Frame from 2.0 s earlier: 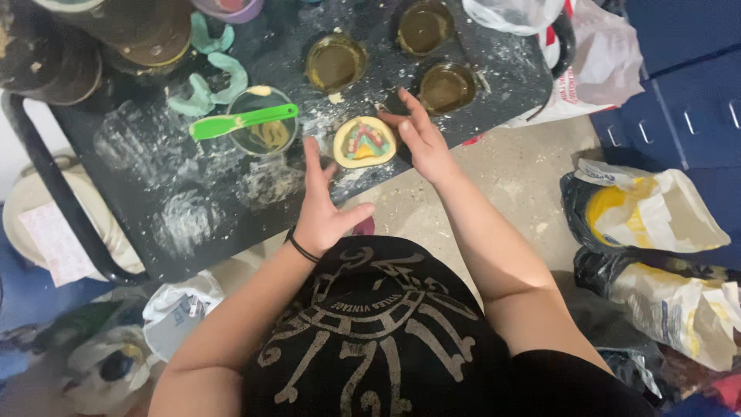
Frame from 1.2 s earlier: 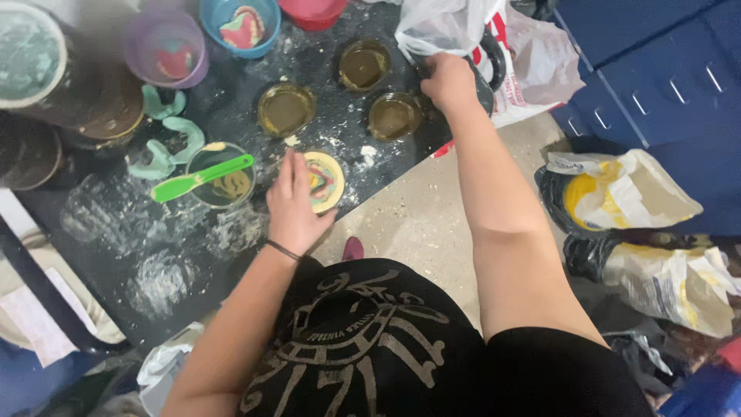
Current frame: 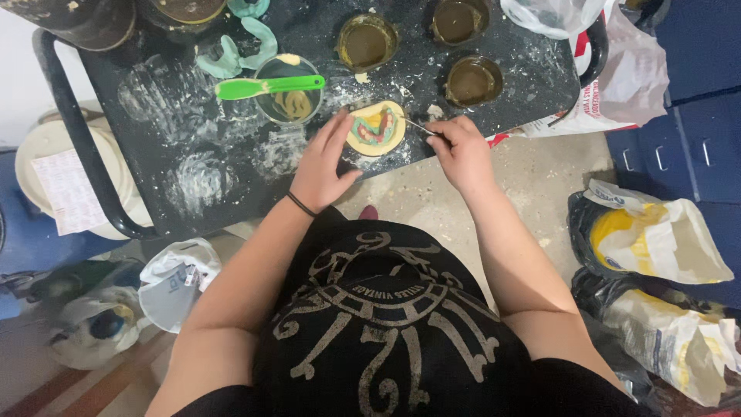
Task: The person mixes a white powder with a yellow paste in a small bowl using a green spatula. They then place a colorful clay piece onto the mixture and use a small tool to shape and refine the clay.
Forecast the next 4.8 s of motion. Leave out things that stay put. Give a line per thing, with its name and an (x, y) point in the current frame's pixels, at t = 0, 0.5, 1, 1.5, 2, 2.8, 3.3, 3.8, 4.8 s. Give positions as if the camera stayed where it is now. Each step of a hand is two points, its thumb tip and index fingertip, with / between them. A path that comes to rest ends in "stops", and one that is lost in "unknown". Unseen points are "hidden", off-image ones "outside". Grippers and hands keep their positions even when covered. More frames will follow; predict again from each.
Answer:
small metal sculpting knife: (431, 132) (418, 148) (394, 169) (348, 156) (324, 124) (344, 107) (383, 173) (365, 173) (313, 112)
left hand: (361, 173)/(354, 117) (351, 177)/(343, 122) (310, 196)/(309, 139) (263, 167)/(253, 108) (293, 117)/(290, 39) (314, 134)/(286, 42) (340, 186)/(336, 113) (311, 201)/(307, 132) (297, 114)/(289, 38)
right hand: (429, 138)/(428, 127) (425, 160)/(421, 150) (395, 179)/(399, 171) (346, 162)/(351, 155) (343, 147)/(340, 136) (352, 112)/(349, 116) (383, 184)/(385, 174) (360, 182)/(370, 174) (332, 144)/(325, 137)

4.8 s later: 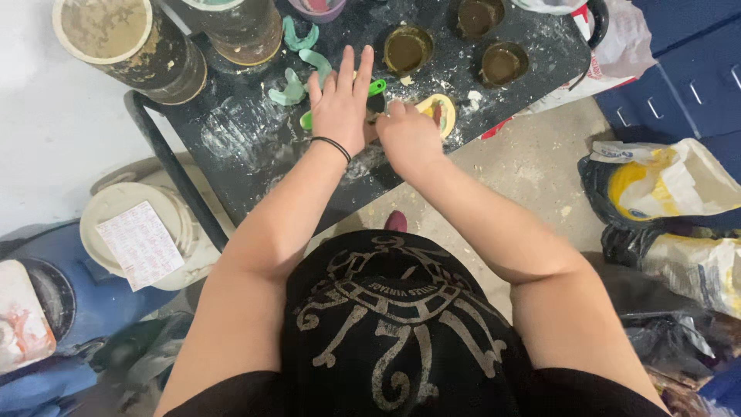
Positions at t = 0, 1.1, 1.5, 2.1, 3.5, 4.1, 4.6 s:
small metal sculpting knife: (381, 114) (486, 80) (473, 106) (467, 102) (450, 107) (459, 108) (446, 108)
left hand: (369, 118)/(367, 51) (372, 115)/(349, 44) (423, 148)/(405, 89) (427, 156)/(423, 121) (424, 157)/(425, 126) (423, 156)/(408, 112) (422, 157)/(404, 111)
right hand: (401, 138)/(395, 133) (485, 84)/(472, 92) (475, 101)/(466, 116) (442, 111)/(446, 102) (433, 122)/(437, 108) (446, 115)/(445, 104) (435, 119)/(438, 107)

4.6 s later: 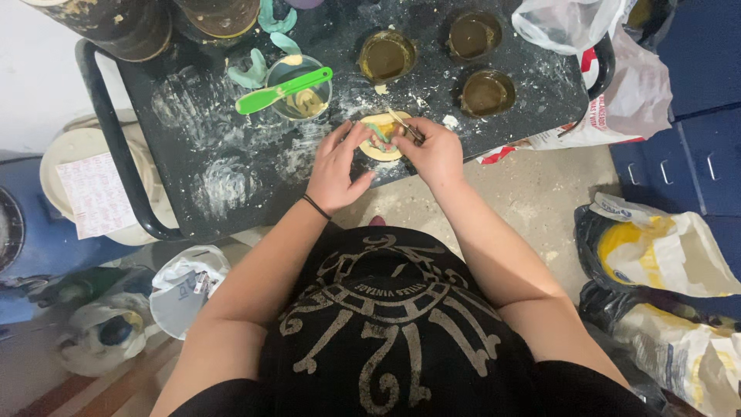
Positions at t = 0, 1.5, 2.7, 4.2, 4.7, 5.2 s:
small metal sculpting knife: (409, 129) (414, 120) (435, 149) (440, 151) (406, 187) (330, 115)
left hand: (374, 173)/(360, 122) (375, 175)/(358, 121) (376, 179)/(366, 127) (376, 180)/(365, 127) (351, 194)/(347, 141) (313, 130)/(307, 44)
right hand: (394, 137)/(401, 125) (401, 133)/(406, 122) (438, 152)/(435, 146) (442, 157)/(440, 148) (404, 193)/(405, 183) (343, 137)/(338, 123)

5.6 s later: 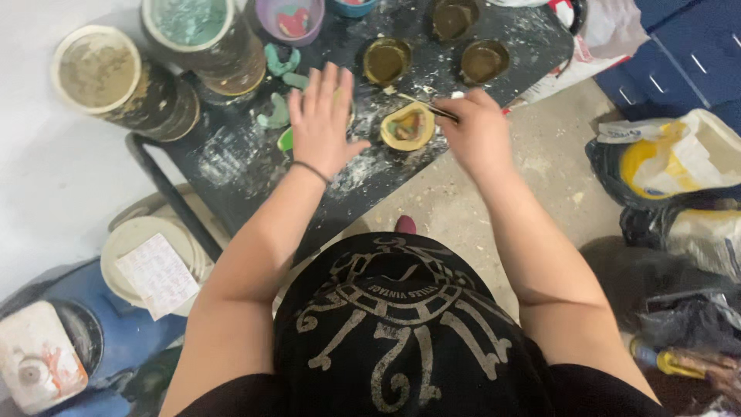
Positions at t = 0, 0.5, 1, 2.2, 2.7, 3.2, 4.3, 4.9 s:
dental mold with yellow plaster and colorful impression: (408, 127) (416, 125) stops
small metal sculpting knife: (438, 111) (452, 151) (445, 164) (408, 107) (428, 161) (432, 157) (437, 153) (451, 152)
left hand: (372, 144)/(346, 70) (407, 154)/(403, 93) (421, 167)/(411, 104) (359, 141)/(327, 75) (390, 199)/(387, 154) (392, 200)/(390, 161) (395, 204)/(395, 169) (396, 205)/(397, 172)
right hand: (439, 116)/(437, 103) (457, 160)/(455, 148) (447, 174)/(446, 163) (418, 118)/(408, 102) (431, 173)/(427, 161) (439, 166)/(434, 156) (444, 160)/(441, 152) (460, 158)/(457, 151)

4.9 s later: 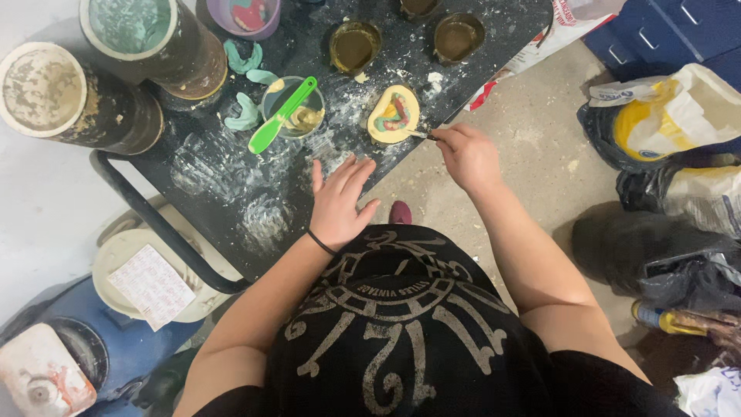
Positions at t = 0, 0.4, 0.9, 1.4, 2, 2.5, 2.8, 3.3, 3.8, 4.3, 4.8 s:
small metal sculpting knife: (430, 137) (431, 137) (434, 134) (443, 115) (425, 147) (338, 121) (335, 123) (448, 124) (443, 87) (452, 119) (445, 106)
left hand: (377, 198)/(373, 165) (378, 198)/(373, 164) (376, 198)/(371, 165) (373, 200)/(367, 165) (374, 201)/(367, 166) (329, 140)/(277, 78) (323, 126)/(280, 59) (400, 160)/(362, 79) (418, 211)/(388, 127) (396, 159)/(360, 86) (390, 172)/(360, 114)
right hand: (440, 143)/(436, 135) (436, 141)/(432, 133) (444, 139)/(439, 131) (450, 125)/(447, 114) (433, 159)/(427, 149) (354, 132)/(342, 118) (369, 140)/(351, 128) (448, 122)/(436, 130) (442, 85)/(432, 94) (454, 113)/(442, 124) (451, 117)/(445, 102)

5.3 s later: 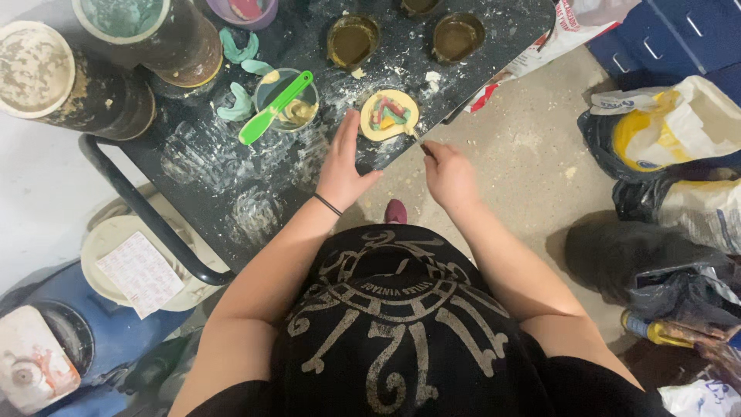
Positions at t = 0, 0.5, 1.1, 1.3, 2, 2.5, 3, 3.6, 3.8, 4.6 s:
small metal sculpting knife: (424, 148) (409, 140) (407, 138) (401, 144) (413, 137) (413, 132) (308, 88) (319, 123) (374, 120) (411, 134)
left hand: (381, 171)/(358, 111) (380, 175)/(359, 114) (374, 188)/(354, 131) (369, 192)/(347, 136) (363, 193)/(342, 140) (343, 184)/(333, 145) (303, 135)/(275, 54) (308, 141)/(267, 54) (310, 148)/(261, 69) (298, 125)/(286, 101)
right hand: (427, 158)/(425, 145) (412, 153)/(411, 138) (417, 155)/(414, 139) (412, 158)/(407, 143) (420, 148)/(412, 135) (428, 144)/(421, 131) (339, 92)/(338, 96) (327, 124)/(325, 118) (383, 128)/(380, 116) (419, 149)/(416, 136)

